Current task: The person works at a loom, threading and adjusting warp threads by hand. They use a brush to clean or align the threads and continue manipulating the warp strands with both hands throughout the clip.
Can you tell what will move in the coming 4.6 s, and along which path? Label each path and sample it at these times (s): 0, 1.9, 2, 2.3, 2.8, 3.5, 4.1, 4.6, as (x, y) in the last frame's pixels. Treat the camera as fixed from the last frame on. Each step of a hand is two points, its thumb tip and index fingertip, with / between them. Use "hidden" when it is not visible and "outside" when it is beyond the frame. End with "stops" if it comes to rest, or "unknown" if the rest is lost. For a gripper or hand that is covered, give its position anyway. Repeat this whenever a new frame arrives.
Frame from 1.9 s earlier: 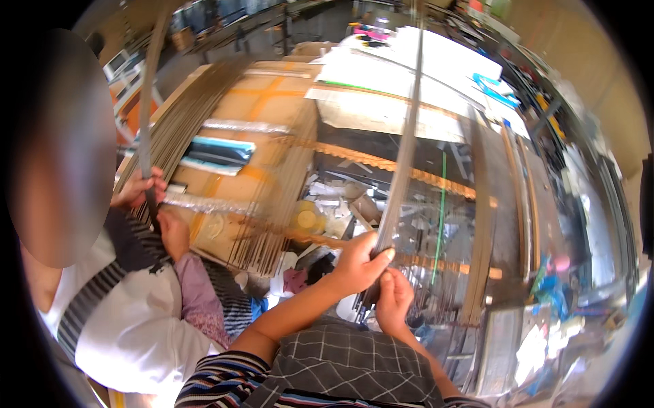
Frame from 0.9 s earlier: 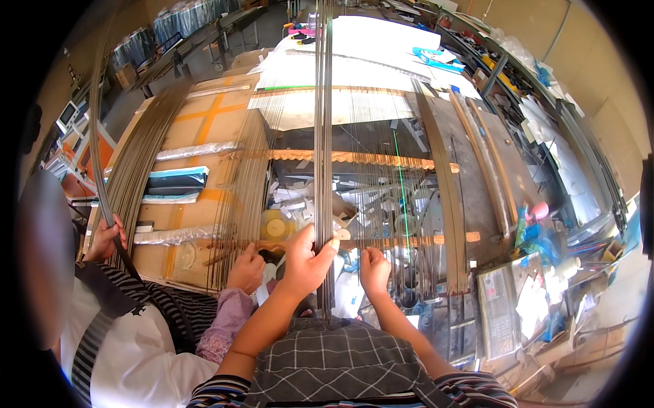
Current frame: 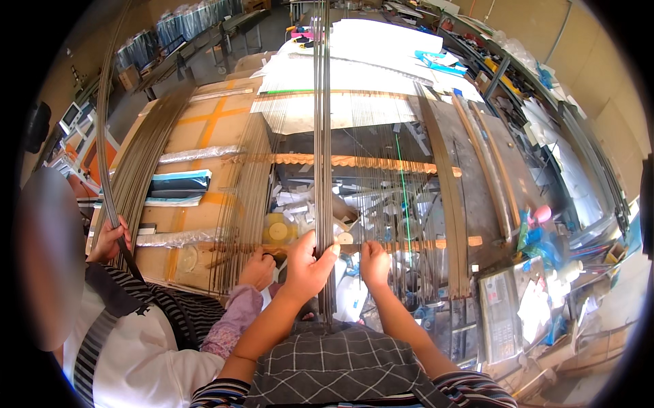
bundle of long thin metal rods: (323, 161) (330, 158) (330, 158) (326, 157) (323, 160) (327, 163) (331, 163) (306, 157)
left hand: (337, 247)/(334, 246) (339, 233)/(338, 232) (339, 231)/(338, 231) (338, 232)/(337, 232) (336, 238)/(334, 239) (339, 242)/(338, 242) (338, 238)/(339, 237) (323, 229)/(323, 226)
right hand: (366, 245)/(366, 246) (372, 258)/(372, 262) (372, 258)/(372, 262) (366, 256)/(367, 259) (358, 253)/(361, 258) (340, 259)/(341, 262) (365, 262)/(365, 264) (369, 256)/(372, 249)

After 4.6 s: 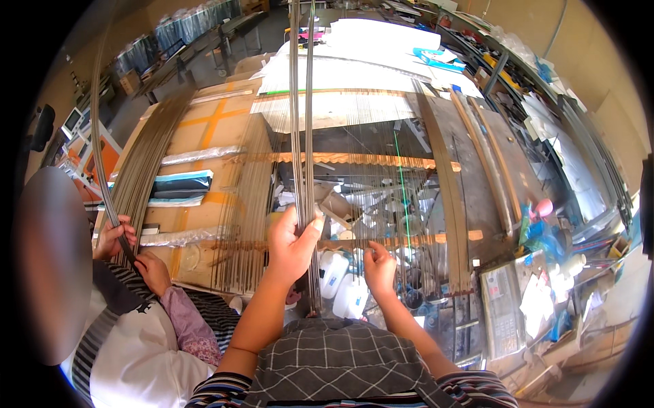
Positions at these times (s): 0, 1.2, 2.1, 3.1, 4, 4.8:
bundle of long thin metal rods: (301, 153) (316, 167) (310, 155) (312, 162) (353, 170) (369, 148)
left hand: (319, 222)/(319, 219) (329, 237)/(329, 236) (326, 221)/(328, 216) (324, 231)/(324, 229) (361, 234)/(360, 232) (373, 242)/(367, 240)
right hand: (368, 251)/(371, 244) (342, 256)/(346, 259) (368, 260)/(372, 250) (347, 252)/(351, 255) (360, 267)/(354, 259) (369, 266)/(366, 265)

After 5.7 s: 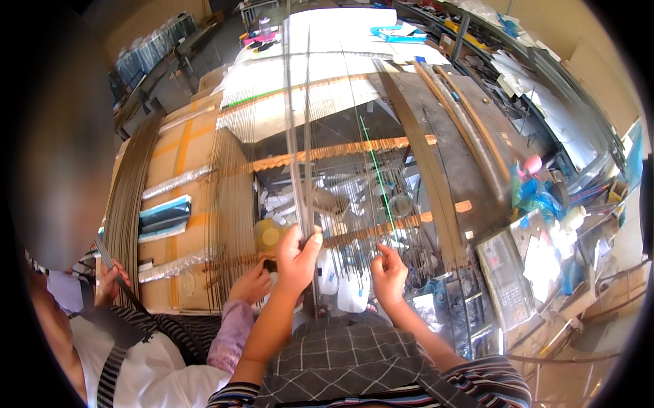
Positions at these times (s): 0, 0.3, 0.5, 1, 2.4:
bundle of long thin metal rods: (298, 168) (262, 162) (258, 166) (250, 171) (257, 183)
left hand: (317, 234)/(317, 231) (295, 227)/(297, 222) (291, 232)/(292, 226) (284, 235)/(285, 232) (288, 240)/(288, 237)
right hand: (377, 256)/(380, 248) (371, 255)/(373, 248) (361, 255)/(362, 250) (353, 253)/(353, 247) (339, 247)/(343, 247)

